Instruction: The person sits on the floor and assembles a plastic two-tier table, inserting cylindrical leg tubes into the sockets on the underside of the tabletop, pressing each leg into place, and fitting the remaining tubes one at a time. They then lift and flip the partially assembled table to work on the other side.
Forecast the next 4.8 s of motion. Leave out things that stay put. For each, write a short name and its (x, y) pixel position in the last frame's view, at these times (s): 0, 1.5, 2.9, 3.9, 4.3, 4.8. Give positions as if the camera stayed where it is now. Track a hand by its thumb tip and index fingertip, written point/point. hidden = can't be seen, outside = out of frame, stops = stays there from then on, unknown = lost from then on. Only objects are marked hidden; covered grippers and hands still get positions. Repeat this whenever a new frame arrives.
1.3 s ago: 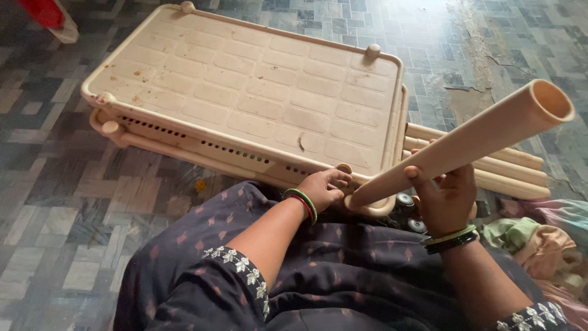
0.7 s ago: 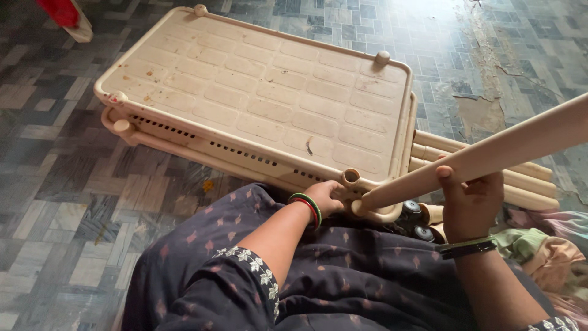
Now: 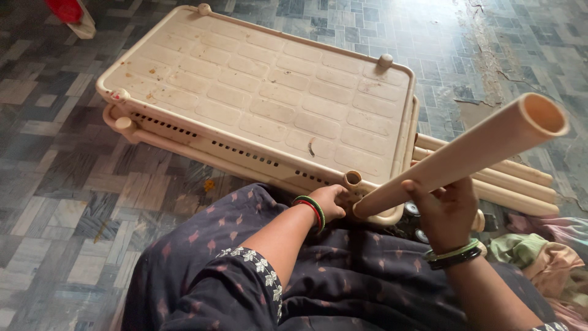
beige plastic leg tube: (459, 158) (351, 144) (434, 165) (433, 168) (427, 161) (409, 156)
left hand: (342, 215)/(345, 193) (314, 106)/(321, 99) (365, 201)/(370, 184) (434, 196)/(428, 171) (424, 196)/(426, 168) (412, 189)/(411, 165)
right hand: (408, 183)/(430, 162) (371, 214)/(379, 185) (367, 215)/(371, 187) (361, 218)/(358, 192) (357, 221)/(352, 194) (351, 215)/(360, 185)

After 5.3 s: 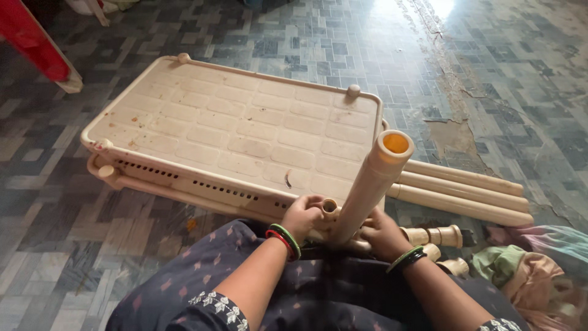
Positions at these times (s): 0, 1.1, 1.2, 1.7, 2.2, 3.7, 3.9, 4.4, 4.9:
solid beige plastic tabletop: (243, 129) (238, 120) (237, 120) (234, 101) (249, 85) (263, 96) (270, 90) (282, 58) (275, 33)
left hand: (323, 214)/(323, 199) (294, 187)/(301, 190) (292, 179)/(297, 182) (287, 129)/(294, 131) (311, 91)/(315, 88) (266, 91)/(265, 90) (268, 85)/(267, 84) (277, 80)/(275, 75) (271, 89)/(261, 89)
right hand: (359, 232)/(354, 206) (382, 191)/(366, 190) (387, 190)/(370, 186) (407, 138)/(388, 133) (462, 108)/(438, 106) (455, 115)/(415, 109) (476, 104)/(436, 94) (548, 116)/(480, 83) (525, 110)/(466, 79)

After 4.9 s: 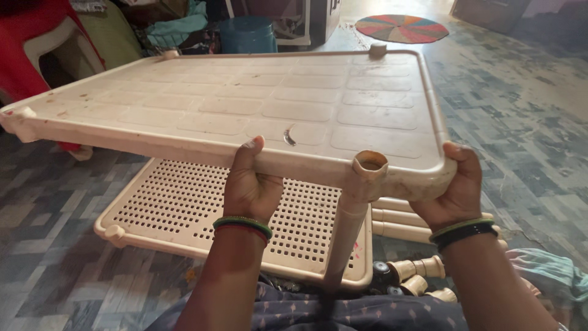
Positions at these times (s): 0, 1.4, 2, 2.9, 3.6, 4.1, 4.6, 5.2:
solid beige plastic tabletop: (257, 99) (254, 114) (256, 120) (243, 97) (242, 101) (241, 104) (234, 101) (241, 108)
left hand: (256, 140)/(249, 141) (262, 147)/(256, 143) (259, 146)/(259, 142) (276, 160)/(276, 155) (278, 159)/(267, 143) (276, 160)/(269, 149) (275, 163)/(275, 157) (275, 161)/(276, 154)
right hand: (449, 144)/(407, 124) (443, 147)/(399, 130) (442, 146)/(399, 130) (445, 167)/(403, 147) (440, 155)/(418, 152) (324, 141)/(333, 93) (330, 139)/(335, 89) (324, 133)/(334, 78)

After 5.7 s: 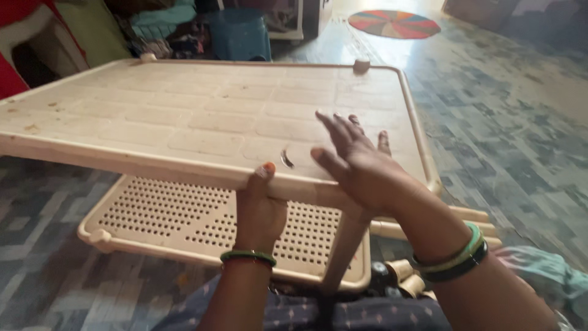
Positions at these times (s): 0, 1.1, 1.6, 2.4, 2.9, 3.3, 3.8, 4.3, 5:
beige plastic leg tube: (346, 244) (346, 244) (346, 240) (342, 251) (312, 258) (309, 262) (319, 278) (322, 282) (265, 254)
solid beige plastic tabletop: (230, 109) (237, 112) (238, 113) (246, 115) (290, 110) (290, 107) (293, 111) (295, 111) (283, 104)
perforated beige plastic shelf: (231, 219) (231, 219) (231, 219) (231, 219) (255, 215) (257, 215) (257, 215) (257, 215) (267, 219)
left hand: (265, 165)/(270, 156) (262, 160)/(262, 155) (349, 244)/(330, 196) (367, 240)/(361, 211) (331, 234)/(323, 194) (333, 222)/(309, 186) (306, 163)/(313, 158) (313, 169)/(322, 170) (241, 124)/(259, 128)
right hand: (324, 155)/(332, 118) (425, 168)/(392, 152) (420, 166)/(385, 154) (426, 174)/(388, 153) (389, 175)/(370, 154) (385, 170)/(365, 151) (384, 170)/(364, 154) (404, 174)/(377, 158) (400, 159)/(373, 148)

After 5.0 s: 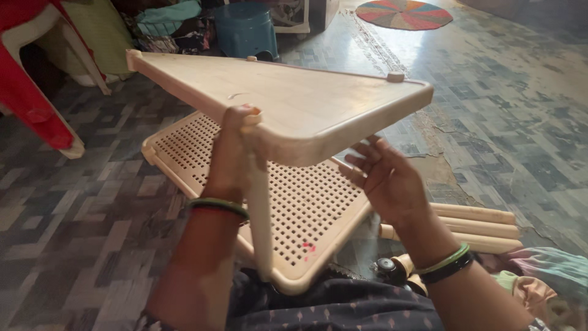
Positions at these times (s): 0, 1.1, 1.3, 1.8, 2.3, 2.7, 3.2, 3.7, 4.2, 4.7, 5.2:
beige plastic leg tube: (260, 211) (236, 226) (238, 227) (237, 243) (239, 250) (239, 251) (244, 255) (241, 255) (236, 235) (217, 228) (216, 230)
solid beige plastic tabletop: (280, 92) (309, 110) (315, 110) (289, 105) (284, 107) (285, 108) (289, 109) (293, 107) (318, 116) (332, 112) (328, 119)
perforated beige plastic shelf: (262, 184) (277, 215) (277, 215) (277, 215) (277, 215) (277, 215) (278, 242) (277, 243) (278, 231) (285, 241) (267, 232)
left hand: (244, 109)/(260, 114) (213, 129)/(237, 136) (213, 132)/(235, 140) (199, 160)/(220, 161) (196, 164)/(221, 165) (194, 166)/(218, 169) (198, 167)/(220, 168) (200, 164)/(223, 166) (224, 142)/(247, 152) (214, 128)/(239, 140) (209, 123)/(240, 134)
right hand: (383, 140)/(361, 132) (423, 167)/(414, 157) (435, 176)/(414, 156) (424, 163)/(398, 147) (410, 147)/(401, 133) (431, 154)/(415, 142) (355, 235)/(349, 217) (359, 232)/(346, 222) (360, 245)/(360, 250) (354, 266)/(362, 255) (439, 197)/(415, 186)

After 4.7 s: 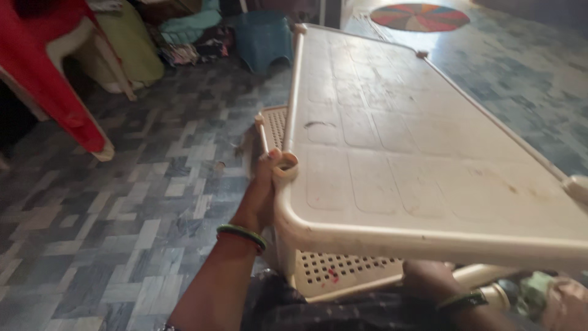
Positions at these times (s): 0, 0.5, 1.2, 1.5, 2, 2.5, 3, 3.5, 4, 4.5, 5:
beige plastic leg tube: (284, 256) (283, 257) (291, 270) (287, 273) (289, 264) (290, 262) (288, 259) (288, 257) (284, 242) (266, 232) (233, 213)
solid beige plastic tabletop: (395, 133) (392, 141) (387, 115) (369, 117) (380, 131) (376, 133) (374, 132) (389, 135) (383, 133) (385, 125) (353, 146)
perforated beige plastic shelf: (340, 262) (353, 263) (353, 263) (353, 263) (353, 263) (353, 263) (353, 263) (353, 263) (346, 255) (350, 231) (324, 252)
left hand: (273, 152)/(294, 162) (270, 148)/(295, 156) (243, 163)/(278, 168) (233, 171)/(266, 175) (260, 165)/(290, 160) (259, 163)/(289, 158) (254, 160)/(288, 151) (260, 166)/(284, 156) (298, 232)/(276, 211) (273, 212)/(270, 194) (237, 194)/(246, 195)
right hand: (400, 282)/(406, 270) (503, 215)/(471, 202) (564, 150)/(518, 128) (549, 147)/(503, 128) (531, 166)/(486, 151) (498, 210)/(477, 202) (490, 218)/(467, 208) (549, 209)/(498, 182) (554, 197)/(520, 170) (565, 216)/(534, 188) (504, 261)/(437, 216)

